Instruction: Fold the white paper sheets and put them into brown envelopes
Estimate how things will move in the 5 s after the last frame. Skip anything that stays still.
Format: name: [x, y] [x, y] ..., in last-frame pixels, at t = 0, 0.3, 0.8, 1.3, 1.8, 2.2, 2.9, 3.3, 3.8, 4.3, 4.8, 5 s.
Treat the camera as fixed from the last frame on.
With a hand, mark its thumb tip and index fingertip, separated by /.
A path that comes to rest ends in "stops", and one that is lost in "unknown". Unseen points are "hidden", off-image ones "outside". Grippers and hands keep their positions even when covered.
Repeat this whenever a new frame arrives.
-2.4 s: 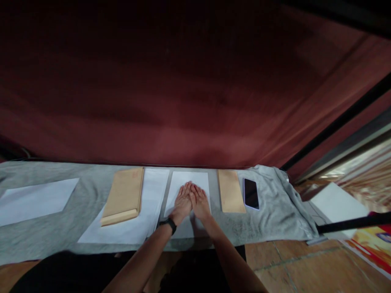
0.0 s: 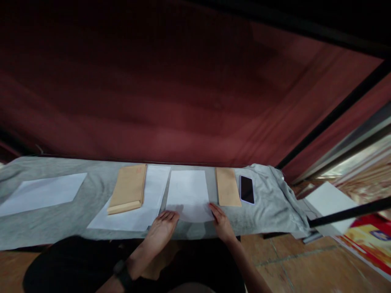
white paper sheet: [188, 198] [188, 198] [188, 189] [188, 193] stops
left hand: [173, 222]/[178, 221] [173, 213]/[174, 209] [169, 199]/[166, 190] [169, 201]/[168, 188] [178, 200]/[179, 189] [186, 197]/[188, 187] [183, 196]/[179, 185] [184, 201]/[179, 190] [186, 199]/[181, 188] [182, 199]/[180, 189] [184, 199]/[181, 189] [189, 201]/[190, 190]
right hand: [217, 221]/[207, 206] [211, 212]/[206, 210] [208, 199]/[206, 197] [209, 201]/[208, 194] [201, 197]/[200, 190] [186, 191]/[186, 185] [195, 193]/[200, 184] [200, 202]/[205, 191] [200, 202]/[205, 192] [186, 193]/[186, 185] [196, 194]/[199, 185] [197, 199]/[201, 188]

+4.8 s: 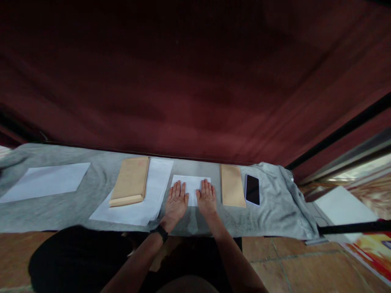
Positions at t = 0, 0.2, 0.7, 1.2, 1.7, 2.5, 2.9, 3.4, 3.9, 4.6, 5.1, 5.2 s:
white paper sheet: [191, 190] [190, 190] [191, 191] [191, 191] [192, 191] [197, 191] [196, 196] stops
left hand: [187, 195]/[184, 184] [192, 197]/[193, 186] [180, 198]/[176, 188] [175, 194]/[174, 193] [176, 194]/[175, 195] [187, 196]/[184, 187] [180, 192]/[179, 179] [200, 211]/[202, 199] [200, 220]/[201, 205] [192, 228]/[194, 206] [190, 201]/[191, 190] [189, 199]/[189, 187]
right hand: [199, 191]/[203, 181] [200, 196]/[204, 185] [203, 203]/[208, 191] [204, 204]/[207, 192] [195, 208]/[196, 192] [206, 194]/[206, 191] [209, 204]/[211, 207] [208, 212]/[205, 217] [199, 202]/[197, 193] [203, 202]/[206, 190] [194, 199]/[194, 189] [195, 198]/[197, 188]

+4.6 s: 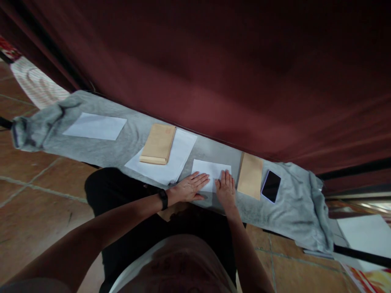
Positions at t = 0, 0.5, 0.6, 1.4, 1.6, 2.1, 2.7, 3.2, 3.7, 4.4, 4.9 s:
left hand: [204, 199]/[210, 182] [206, 177]/[209, 167] [205, 174]/[207, 164] [208, 186]/[211, 174] [205, 185]/[206, 172] [199, 183]/[198, 169] [199, 184]/[197, 170] [219, 186]/[219, 173] [211, 176]/[210, 164] [208, 175]/[208, 164] [204, 173]/[202, 161]
right hand: [218, 181]/[223, 172] [210, 176]/[212, 167] [211, 176]/[215, 167] [214, 187]/[217, 177] [216, 189]/[221, 179] [220, 198]/[228, 187] [211, 191]/[215, 180] [217, 194]/[221, 183] [219, 190]/[221, 181] [214, 175]/[218, 167] [215, 174]/[220, 166]

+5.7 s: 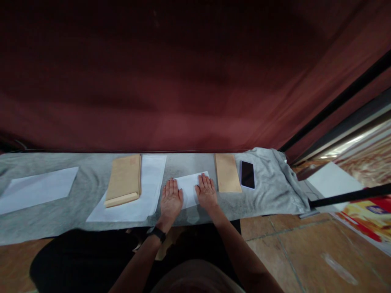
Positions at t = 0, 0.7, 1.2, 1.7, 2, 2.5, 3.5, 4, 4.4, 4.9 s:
left hand: [180, 191]/[174, 181] [181, 195]/[177, 183] [186, 192]/[182, 181] [191, 187]/[190, 177] [190, 187]/[187, 177] [191, 196]/[192, 185] [183, 209]/[184, 194] [184, 208]/[184, 193] [184, 208]/[184, 193] [196, 196]/[195, 183]
right hand: [197, 187]/[200, 177] [199, 187]/[201, 177] [199, 187]/[202, 177] [194, 189]/[193, 180] [196, 184]/[197, 175] [196, 194]/[196, 183] [203, 204]/[206, 191] stops

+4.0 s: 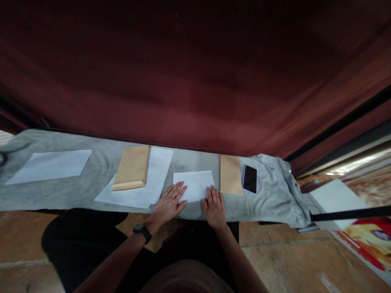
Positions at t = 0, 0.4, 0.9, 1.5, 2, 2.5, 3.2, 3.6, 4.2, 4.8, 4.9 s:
left hand: [185, 202]/[187, 188] [185, 202]/[187, 188] [198, 193]/[198, 180] [196, 193]/[199, 181] [197, 197]/[197, 185] [194, 199]/[196, 186] [182, 203]/[187, 196] [173, 204]/[183, 199] [189, 202]/[193, 189] [182, 198]/[179, 185] [182, 198]/[178, 185]
right hand: [204, 200]/[208, 189] [205, 200]/[208, 188] [205, 200]/[208, 188] [199, 189]/[199, 179] [199, 187]/[201, 177] [201, 192]/[205, 180] [204, 201]/[209, 188] [203, 202]/[207, 190] [194, 201]/[196, 189] [204, 202]/[209, 189] [205, 202]/[209, 189]

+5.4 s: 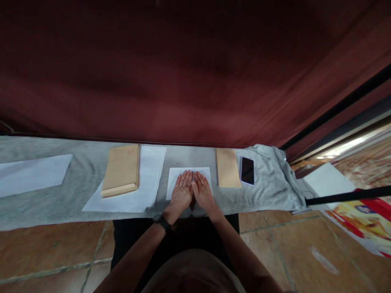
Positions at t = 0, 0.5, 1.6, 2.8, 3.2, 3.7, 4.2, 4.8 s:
left hand: [190, 187]/[193, 174] [185, 180]/[184, 169] [174, 185]/[168, 175] [173, 183]/[170, 166] [189, 187]/[189, 175] [185, 187]/[184, 175] [178, 185]/[174, 174] [193, 194]/[193, 182]
right hand: [194, 185]/[193, 174] [192, 179]/[194, 169] [193, 195]/[197, 182] [212, 194]/[214, 189] [198, 191]/[197, 180] [191, 185]/[193, 174] [198, 185]/[203, 174] [195, 196]/[194, 183]

